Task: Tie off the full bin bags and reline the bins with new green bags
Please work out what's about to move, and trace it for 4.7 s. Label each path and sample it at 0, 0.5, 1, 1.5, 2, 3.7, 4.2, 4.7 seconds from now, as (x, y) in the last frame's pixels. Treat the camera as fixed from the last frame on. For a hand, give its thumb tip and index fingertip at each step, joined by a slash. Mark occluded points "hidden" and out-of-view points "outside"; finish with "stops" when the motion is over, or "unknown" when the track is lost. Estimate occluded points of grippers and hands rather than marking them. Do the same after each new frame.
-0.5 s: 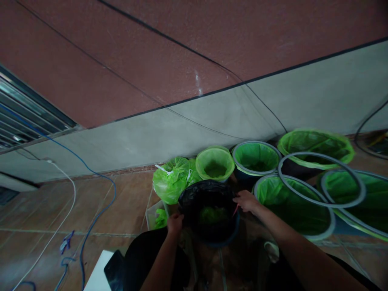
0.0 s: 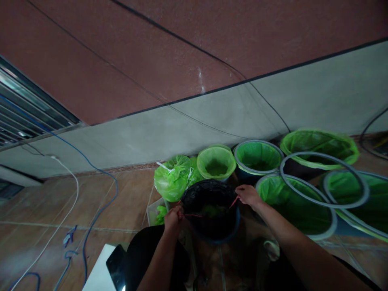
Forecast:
black bin bag with red drawstring: (210, 208) (210, 211) (216, 216) (214, 219) (210, 216) (217, 202) (216, 201) (215, 209)

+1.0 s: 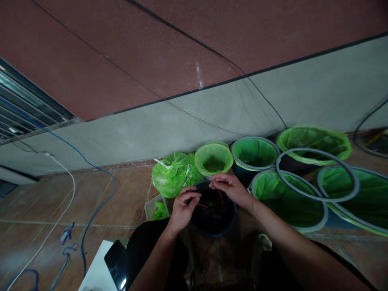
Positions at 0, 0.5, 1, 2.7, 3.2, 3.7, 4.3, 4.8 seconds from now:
black bin bag with red drawstring: (213, 210) (211, 214) (207, 211) (214, 197) (213, 197) (212, 204) (210, 213) (209, 211)
left hand: (198, 197)/(200, 196) (212, 203)/(216, 196) (215, 207)/(221, 208) (211, 198)/(214, 197) (215, 197)/(215, 194) (216, 193)/(212, 194) (202, 194)/(203, 196) (203, 186)/(202, 192)
right hand: (213, 184)/(210, 182) (205, 189)/(202, 188) (207, 171)/(206, 171) unknown

